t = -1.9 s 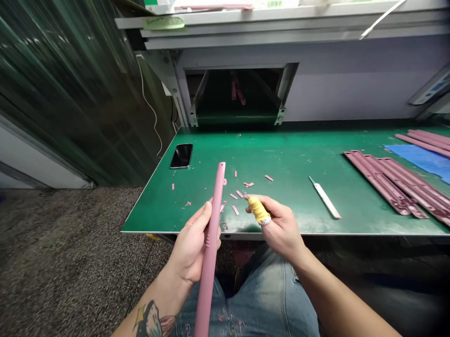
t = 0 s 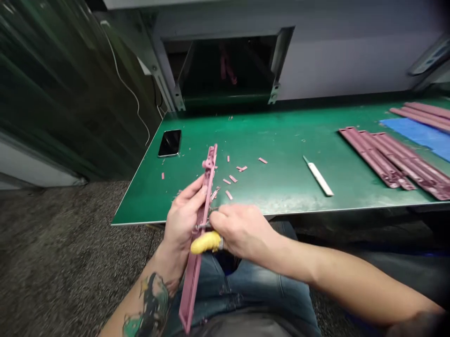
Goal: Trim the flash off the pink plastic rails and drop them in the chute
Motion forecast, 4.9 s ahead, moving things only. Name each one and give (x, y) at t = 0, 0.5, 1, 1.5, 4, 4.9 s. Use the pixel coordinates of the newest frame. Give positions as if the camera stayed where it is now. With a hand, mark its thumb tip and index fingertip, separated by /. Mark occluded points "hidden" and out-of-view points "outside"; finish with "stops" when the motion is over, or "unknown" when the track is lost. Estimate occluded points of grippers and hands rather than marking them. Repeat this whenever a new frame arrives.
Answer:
pink plastic rail: (200, 234) (180, 207) (196, 228) (203, 231) (133, 204) (126, 188)
red-handled trimming knife: (214, 226) (254, 230) (235, 212) (228, 197) (232, 224) (227, 225)
left hand: (209, 189)/(206, 177) (179, 167)/(179, 159) (199, 205)/(202, 190) (203, 216)/(205, 201) unknown
right hand: (211, 236)/(217, 233) (245, 220)/(241, 229) (231, 214)/(220, 219) (210, 192)/(212, 204) (213, 231)/(208, 235) (215, 224)/(227, 228)

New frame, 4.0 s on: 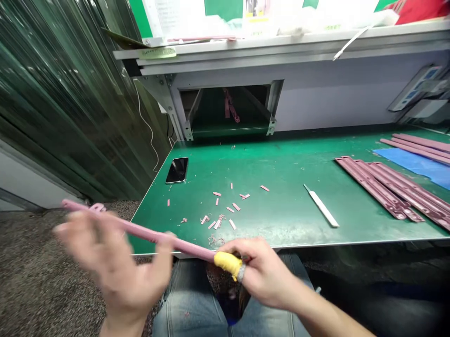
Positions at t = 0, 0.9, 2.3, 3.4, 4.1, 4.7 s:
pink plastic rail: (144, 233) (142, 219) (190, 267) (189, 233) (189, 222) (206, 224)
red-handled trimming knife: (238, 257) (232, 258) (232, 239) (215, 277) (230, 298) (222, 273)
right hand: (218, 264)/(213, 269) (220, 256)/(232, 260) (219, 236)/(222, 248) (195, 321)/(208, 284) (216, 313)/(210, 298) (217, 280)/(214, 269)

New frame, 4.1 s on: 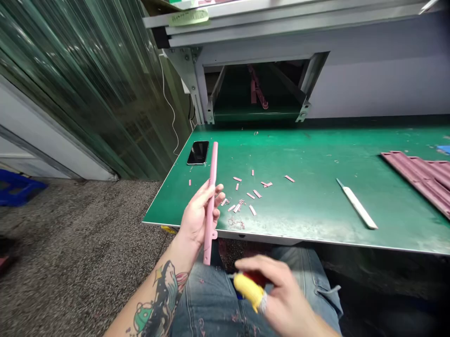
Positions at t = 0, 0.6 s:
pink plastic rail: (211, 202) (228, 206)
red-handled trimming knife: (250, 278) (243, 254)
left hand: (214, 189)/(214, 180) (243, 194)/(236, 180)
right hand: (235, 289)/(229, 275) (238, 259)/(235, 249)

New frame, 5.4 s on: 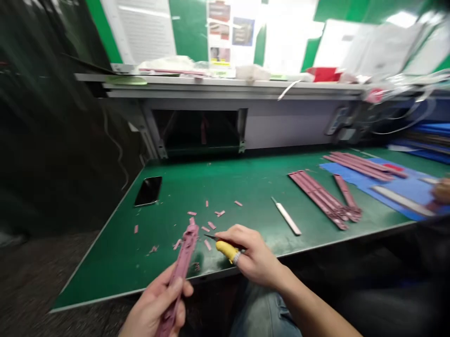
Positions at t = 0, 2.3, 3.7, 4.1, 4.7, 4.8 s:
pink plastic rail: (176, 286) hidden hidden hidden (117, 330) (139, 311)
red-handled trimming knife: (226, 242) (208, 264) (205, 263) (203, 264) (201, 265) (204, 245)
right hand: (219, 247)/(210, 238) (202, 259)/(210, 268) (198, 260)/(204, 266) (197, 257)/(207, 265) (185, 272)/(193, 268) (199, 256)/(183, 243)

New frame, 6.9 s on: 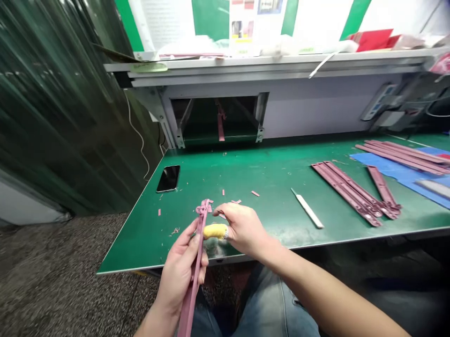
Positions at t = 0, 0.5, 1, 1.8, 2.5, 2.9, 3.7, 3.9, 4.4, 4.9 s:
pink plastic rail: (194, 273) (197, 281) (177, 259) (194, 283) (191, 293) (170, 292) (92, 269) (194, 229) (208, 265) (143, 280)
red-handled trimming knife: (224, 218) (225, 226) outside (223, 220) (224, 238) (239, 268) (240, 279) (251, 310) (306, 319) (275, 287)
left hand: (203, 236)/(200, 221) (203, 243)/(199, 228) (179, 209)/(177, 198) (197, 254)/(200, 235) (197, 263)/(198, 245) (157, 231)/(172, 215) (56, 278)/(89, 215) (169, 198)/(163, 180) (241, 314)/(286, 302) (175, 291)/(210, 273)
right hand: (207, 228)/(214, 217) (211, 228)/(224, 229) outside (203, 239)/(212, 216) (204, 247)/(211, 235) (232, 280)/(221, 262) (222, 296)/(216, 279) (226, 311)/(221, 284) outside (267, 284)/(251, 285)

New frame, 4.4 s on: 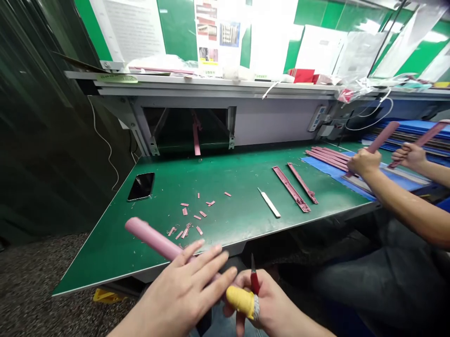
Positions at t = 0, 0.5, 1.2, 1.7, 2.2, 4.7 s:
pink plastic rail: (179, 256) (125, 263) (91, 262) (111, 317) (136, 322) (287, 187)
pink plastic rail: (196, 139) (196, 139) (196, 139) (196, 139) (196, 139) (183, 157)
red-handled trimming knife: (255, 281) (234, 262) (208, 264) (209, 248) (204, 246) (210, 175)
left hand: (209, 293)/(241, 271) (147, 283)/(178, 258) (134, 285)/(173, 261) (156, 299)/(172, 257) (166, 293)/(171, 252) (156, 231)/(158, 225)
right hand: (230, 304)/(238, 304) (226, 261)/(216, 266) (199, 261)/(210, 270) (200, 247)/(206, 252) (195, 242)/(201, 246) (192, 172)/(196, 175)

